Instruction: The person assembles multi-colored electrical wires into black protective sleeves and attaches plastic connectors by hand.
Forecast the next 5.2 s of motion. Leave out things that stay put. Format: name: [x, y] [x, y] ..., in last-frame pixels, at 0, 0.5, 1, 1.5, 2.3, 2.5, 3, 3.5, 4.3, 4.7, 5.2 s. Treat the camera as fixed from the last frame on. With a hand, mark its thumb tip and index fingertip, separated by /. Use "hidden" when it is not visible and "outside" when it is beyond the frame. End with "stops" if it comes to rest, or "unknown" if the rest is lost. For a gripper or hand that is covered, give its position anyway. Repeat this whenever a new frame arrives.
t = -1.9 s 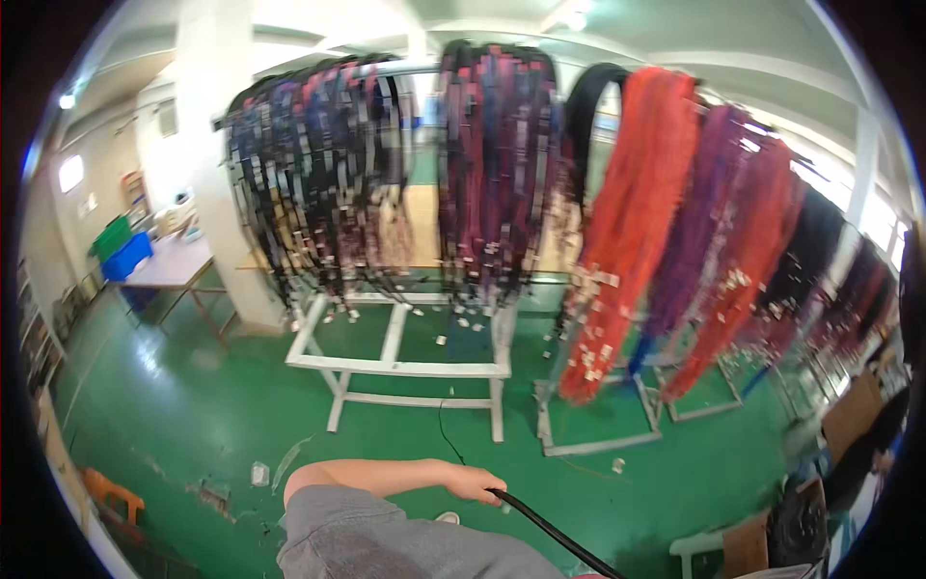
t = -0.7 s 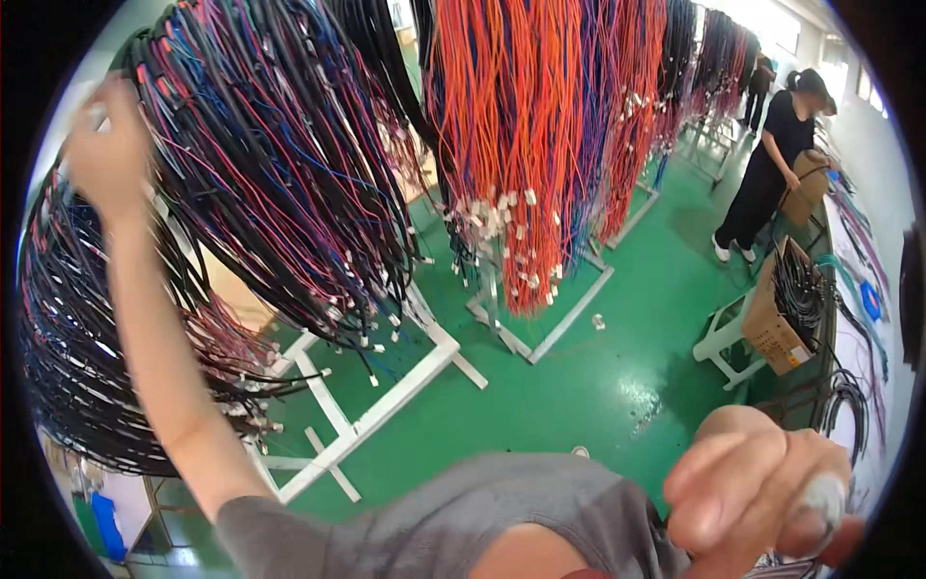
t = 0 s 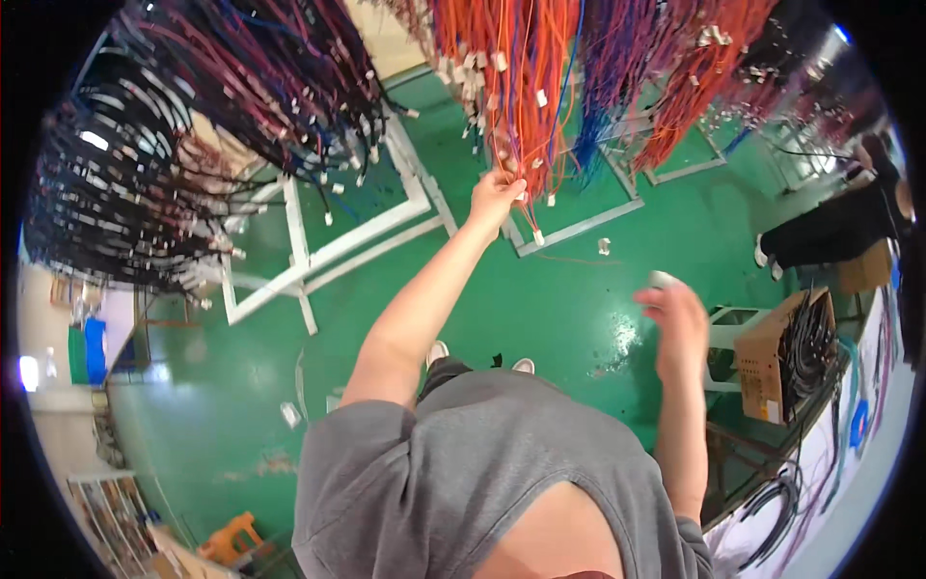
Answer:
orange, red and blue wire bundle: [521, 152] [492, 243] [458, 328] [376, 418] [590, 436] [616, 469] [731, 440] [815, 339] [821, 350] [824, 350] [848, 362]
left hand: [522, 183]/[517, 183] [467, 287]/[475, 291] [456, 307]/[491, 333] [371, 458]/[388, 455] [408, 457]/[407, 451] [589, 490]/[592, 483] [710, 380]/[707, 390] [815, 343]/[811, 356] [823, 341]/[819, 354] [827, 345]/[821, 353] [849, 363]/[846, 365]
right hand: [673, 289]/[654, 284] [495, 289]/[492, 280] [434, 447]/[445, 447] [426, 469]/[420, 408] [563, 444]/[543, 454] [611, 487]/[595, 500] [721, 451]/[708, 462] [812, 375]/[808, 347] [782, 362]/[776, 370] [776, 353]/[774, 355] [856, 378]/[855, 377]

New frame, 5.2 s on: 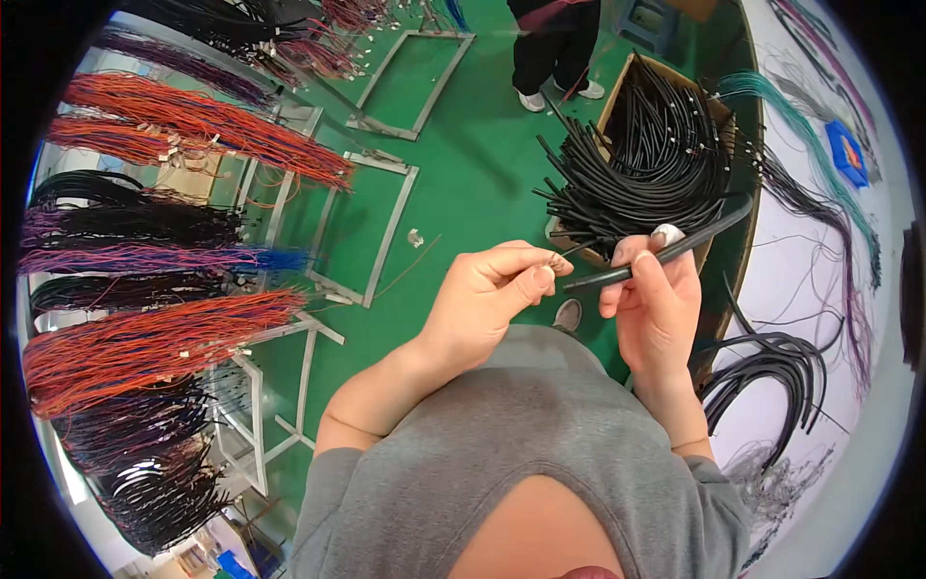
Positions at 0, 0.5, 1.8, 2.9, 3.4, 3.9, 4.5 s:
orange, red and blue wire bundle: [554, 265] [539, 292] [520, 298] [565, 245] [549, 264] [513, 278] [432, 320]
black protective sleeve: [680, 246] [666, 254] [643, 222] [746, 174] [712, 194] [647, 209] [552, 208]
left hand: [548, 273]/[563, 267] [537, 306]/[549, 288] [517, 242]/[558, 260] [526, 260]/[543, 282] [528, 275]/[545, 290] [509, 285]/[522, 296] [409, 267]/[432, 284]
right hand: [643, 253]/[651, 241] [591, 275]/[604, 253] [546, 281]/[551, 261] [675, 194]/[642, 196] [621, 218]/[595, 229] [551, 251]/[527, 251] [566, 214]/[535, 192]

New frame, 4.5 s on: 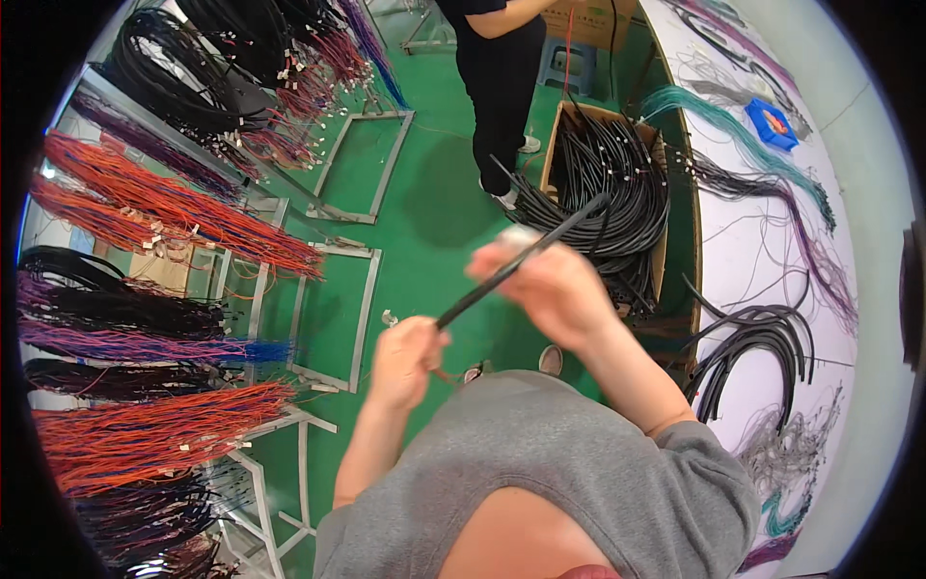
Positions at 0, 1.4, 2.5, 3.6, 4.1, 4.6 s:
orange, red and blue wire bundle: [441, 373] [436, 392] [415, 388] [622, 400] [671, 478] outside
black protective sleeve: [528, 253] [505, 294] [478, 337] [541, 400] [463, 335] hidden
left hand: [414, 329]/[434, 343] [431, 335]/[437, 343] [421, 395]/[428, 393] [525, 411]/[526, 402] [433, 384]/[435, 378] [622, 540]/[621, 536]
right hand: [542, 255]/[512, 243] [501, 300]/[497, 309] [535, 259]/[519, 263] [705, 416]/[676, 408] unknown

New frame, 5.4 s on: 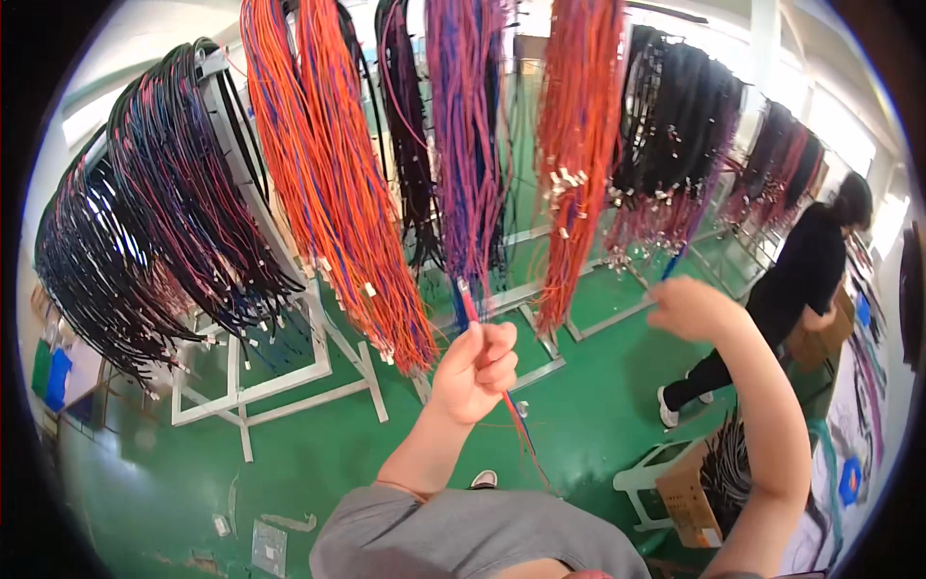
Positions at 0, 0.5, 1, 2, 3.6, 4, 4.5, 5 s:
orange, red and blue wire bundle: [506, 398] [416, 376] [452, 266] [470, 439] [434, 521] outside [509, 519] outside
black protective sleeve: hidden hidden hidden [496, 493] [507, 535] outside [527, 542] [552, 561]
pink, blue and black wire bundle: hidden [522, 70] [525, 11] [539, 558] outside outside outside outside
left hand: [466, 329]/[499, 339] [351, 326]/[373, 352] [392, 198]/[441, 202] [468, 371]/[480, 373] [452, 497]/[453, 501] [601, 556]/[602, 570] [564, 467]/[564, 489] outside
right hand: [655, 314]/[658, 302] [537, 5]/[542, 12] outside unknown

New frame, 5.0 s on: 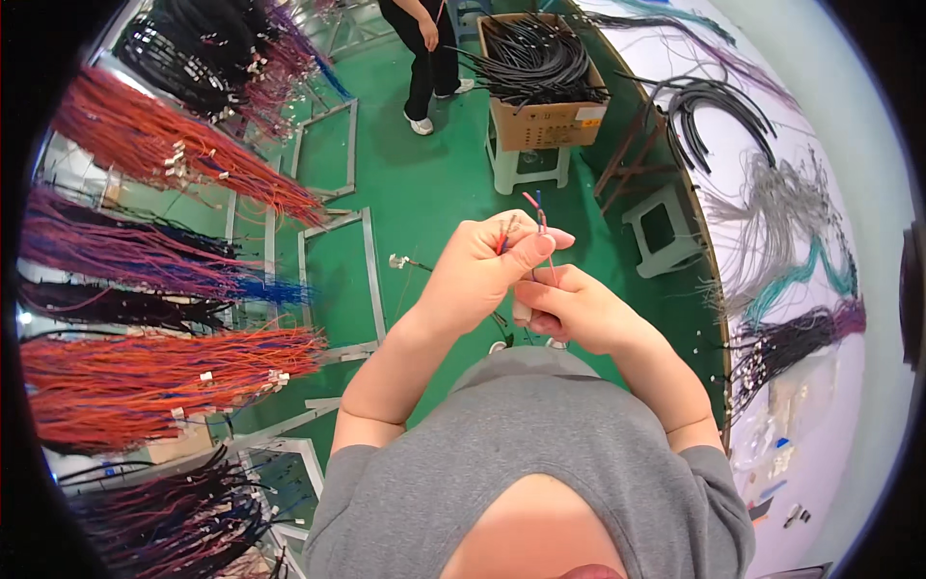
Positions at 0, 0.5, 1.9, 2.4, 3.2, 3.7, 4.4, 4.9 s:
orange, red and blue wire bundle: [502, 246] [518, 247] [740, 292] [703, 240] [705, 193] [726, 187] [745, 220] [735, 187]
black protective sleeve: [424, 266] [432, 268] [710, 253] [678, 200] [708, 210] [726, 216] [743, 234] [738, 234]
pink, blue and black wire bundle: [547, 253] [557, 261] [747, 290] [703, 234] [708, 197] [729, 196] [747, 223] [739, 194]
thin gray wire: hidden hidden hidden [746, 229] [732, 241] [737, 198] [755, 230] [745, 209]
left hand: [550, 239]/[555, 257] [564, 259]/[565, 278] [750, 290]/[746, 307] [690, 209]/[697, 221] [697, 150]/[704, 162] [719, 133]/[724, 147] [746, 179]/[747, 194] [736, 127]/[739, 143]
right hand: [523, 287]/[532, 313] [579, 248]/[561, 240] [760, 268]/[738, 267] [739, 236]/[736, 235] [711, 248]/[715, 252] [766, 300]/[763, 306] [743, 316]/[745, 328] [764, 332]/[764, 335]

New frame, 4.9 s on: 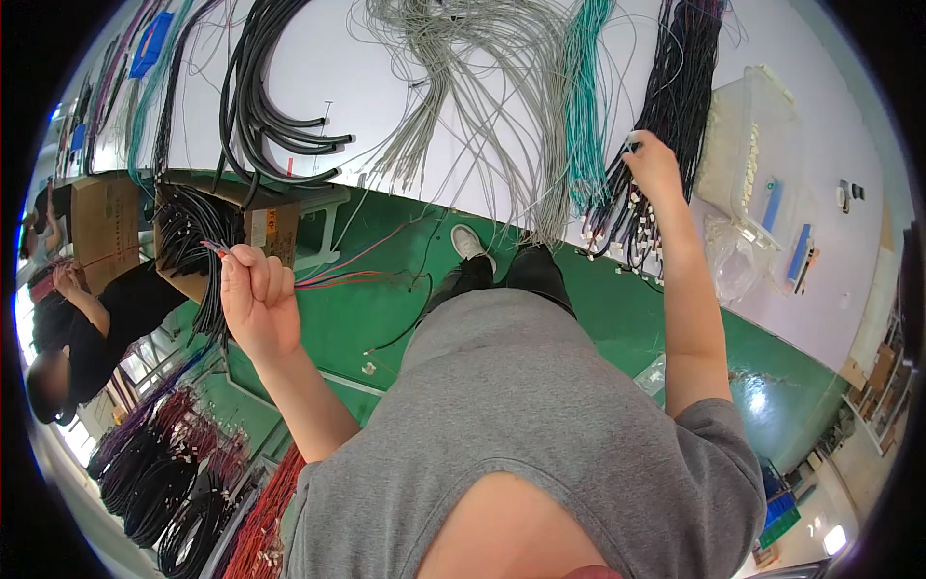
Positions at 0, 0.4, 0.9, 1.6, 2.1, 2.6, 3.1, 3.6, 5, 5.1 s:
orange, red and blue wire bundle: [333, 281] [361, 274] [378, 270] [363, 251] [255, 247] [255, 260] [268, 280] [326, 275] [181, 271] [175, 281]
black protective sleeve: [409, 321] [409, 312] [389, 311] hidden hidden hidden hidden hidden hidden hidden
pink, blue and black wire bundle: [347, 263] [372, 264] [387, 260] hidden hidden hidden hidden hidden [178, 256] [174, 270]
thin gray wire: [379, 243] [391, 231] [402, 228] hidden hidden hidden hidden hidden hidden hidden
thin teal wire: hidden [583, 141] [610, 140] [449, 237] [404, 230] [319, 259] [302, 200] hidden hidden hidden
black wire with terminal: hidden hidden hidden hidden hidden hidden hidden [351, 248] [151, 246] [142, 249]
left hand: [228, 260]/[254, 262] [272, 245]/[297, 252] [329, 232]/[358, 243] [313, 174]/[347, 163] [204, 207]/[226, 184] [188, 211]/[213, 185] [229, 245]/[245, 247] [245, 186]/[268, 170] [170, 287]/[233, 326] [166, 301]/[223, 336]
right hand: [625, 148]/[629, 146] [560, 140]/[586, 146] [644, 123]/[634, 129] [580, 248]/[577, 258] [625, 252]/[628, 260] [611, 246]/[615, 256] [774, 96]/[772, 115] [364, 257]/[384, 271] [324, 204]/[273, 149] [320, 173]/[280, 153]

